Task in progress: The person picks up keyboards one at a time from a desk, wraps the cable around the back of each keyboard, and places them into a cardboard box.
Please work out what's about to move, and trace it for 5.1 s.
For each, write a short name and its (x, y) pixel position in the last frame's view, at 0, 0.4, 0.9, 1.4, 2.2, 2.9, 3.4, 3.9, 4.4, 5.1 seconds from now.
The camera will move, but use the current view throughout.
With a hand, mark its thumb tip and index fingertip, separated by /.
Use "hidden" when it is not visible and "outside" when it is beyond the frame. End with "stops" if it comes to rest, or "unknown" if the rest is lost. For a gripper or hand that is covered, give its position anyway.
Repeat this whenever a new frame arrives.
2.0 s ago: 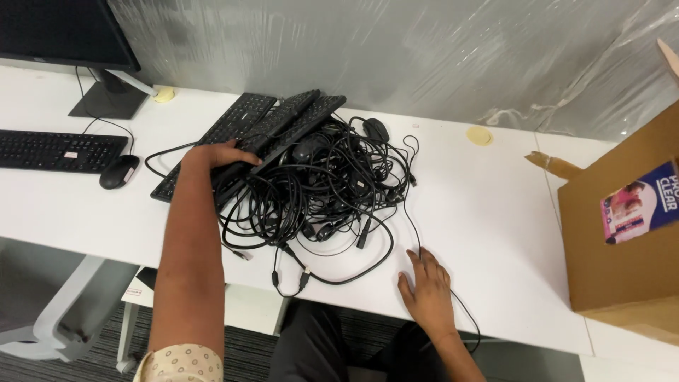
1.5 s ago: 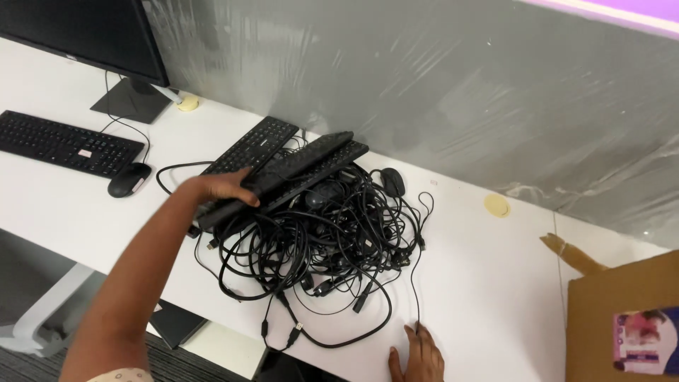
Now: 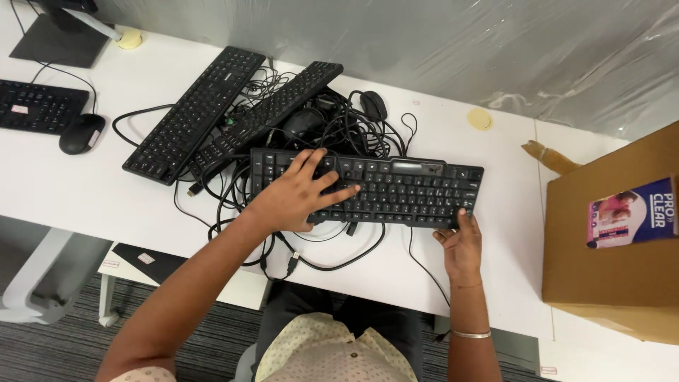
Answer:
black wired keyboard: (366, 190) (394, 221) (406, 228) (413, 217) (446, 207) (596, 165) (650, 173) (466, 168) (426, 198) (441, 137)
left hand: (309, 227)/(357, 187) (342, 258)/(383, 217) (356, 262)/(378, 228) (359, 248)/(345, 224) (299, 186)/(293, 168) (305, 236)/(306, 233) (373, 250)/(370, 227) (360, 226)/(314, 188) (364, 246)/(387, 181) (387, 239)/(360, 154)
right hand: (464, 211)/(456, 206) (485, 230)/(489, 222) (397, 267)/(404, 201) (410, 254)/(406, 187) (430, 232)/(442, 184) (544, 209)/(612, 134) (612, 233)/(675, 127) (439, 204)/(446, 129) (416, 243)/(400, 174) (403, 230)/(426, 200)

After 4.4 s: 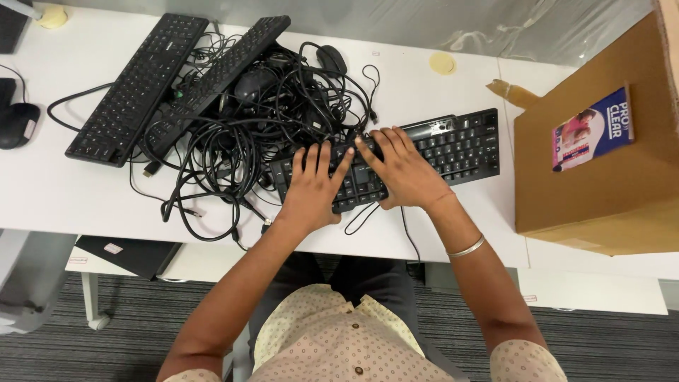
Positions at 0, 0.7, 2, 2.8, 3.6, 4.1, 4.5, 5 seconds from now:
black wired keyboard: (388, 160) (392, 93) (418, 245) (369, 175) (366, 125) (412, 146) (402, 191) (360, 135)
left hand: (335, 216)/(347, 148) (353, 205)/(315, 122) (314, 291)/(365, 212) (311, 232)/(328, 155) (316, 206)/(298, 131) (317, 232)/(295, 138) (322, 238)/(335, 168) (313, 202)/(314, 128)
right hand: (385, 206)/(359, 139) (369, 194)/(387, 161) (475, 152)/(476, 142) (486, 172)/(499, 170) (388, 248)/(378, 237) (440, 163)/(439, 139) (469, 82)/(478, 61) (445, 184)/(441, 162)

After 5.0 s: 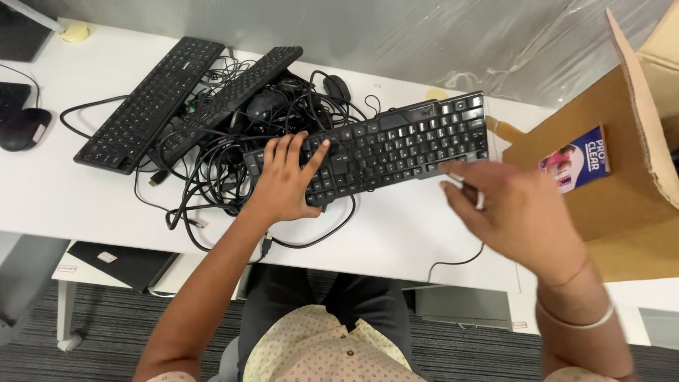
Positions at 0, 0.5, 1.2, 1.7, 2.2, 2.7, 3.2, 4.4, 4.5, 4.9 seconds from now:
black wired keyboard: (368, 152) (364, 183) (408, 196) (410, 199) (398, 190) (384, 197) (384, 196) (427, 180) (425, 175) (440, 152)
left hand: (319, 211)/(328, 142) (333, 237)/(341, 169) (401, 265)/(374, 202) (337, 250)/(346, 242) (359, 215)/(356, 197) (386, 199)/(382, 174) (377, 205)/(373, 162) (408, 232)/(388, 187) (407, 243)/(380, 199) (383, 266)/(385, 262)
right hand: (449, 190)/(446, 172) (356, 239)/(352, 221) (406, 219)/(426, 205) (414, 216)/(430, 200) (407, 215)/(419, 189) (402, 216)/(396, 195) (406, 236)/(412, 225) (478, 226)/(466, 237) (478, 220)/(469, 233) (498, 198)/(489, 211)

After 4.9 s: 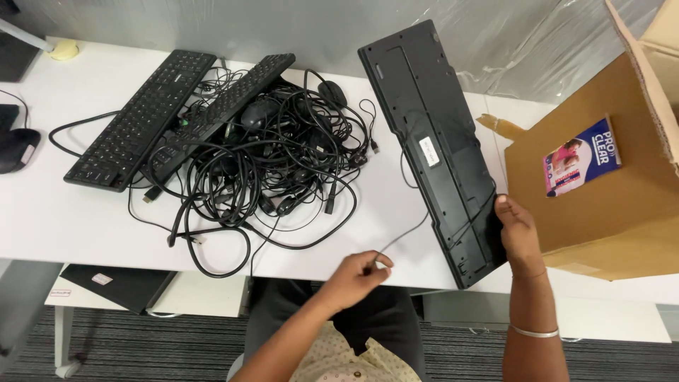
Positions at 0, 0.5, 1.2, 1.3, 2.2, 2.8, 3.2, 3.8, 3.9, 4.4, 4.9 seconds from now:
black wired keyboard: (438, 156) (403, 207) (371, 241) (377, 231) (407, 163) (368, 205) (370, 214) (363, 236) (372, 219) (370, 180) (367, 174)
left hand: (389, 273)/(390, 269) (313, 234)/(301, 228) (360, 142)/(356, 139) (353, 149)/(352, 145) (399, 240)/(399, 232) (416, 192)/(411, 177) (357, 168)/(356, 153) (345, 170)/(351, 166) (354, 167)/(361, 163) (361, 174)/(358, 161) (343, 190)/(355, 182)
right hand: (499, 199)/(491, 212) (474, 211)/(464, 222) (440, 246)/(441, 244) (444, 243)/(446, 243) (452, 197)/(446, 206) (422, 217)/(424, 216) (420, 237)/(426, 220) (424, 257)/(431, 230) (432, 247)/(437, 224) (421, 201)/(427, 203) (421, 190)/(425, 193)

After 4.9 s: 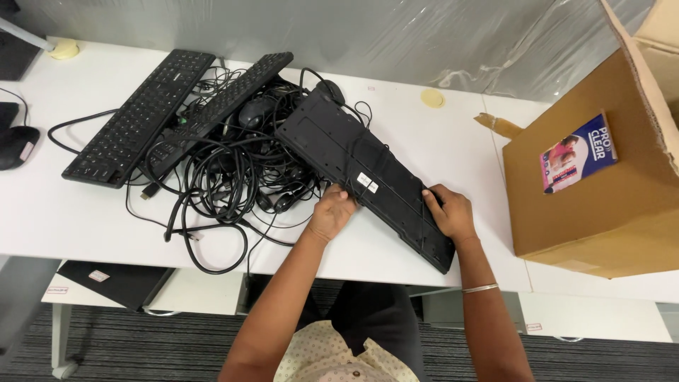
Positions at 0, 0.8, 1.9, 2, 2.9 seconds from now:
black wired keyboard: (369, 176) (365, 188) (365, 163) (366, 163) (442, 160)
left hand: (345, 192)/(358, 184) (326, 178)/(348, 169) (347, 199)/(366, 173) (350, 206)/(371, 174) (353, 206)/(393, 187)
right hand: (424, 192)/(428, 195) (365, 247)/(406, 193) (399, 241)/(404, 208) (404, 243)/(408, 211) (451, 215)/(447, 197)

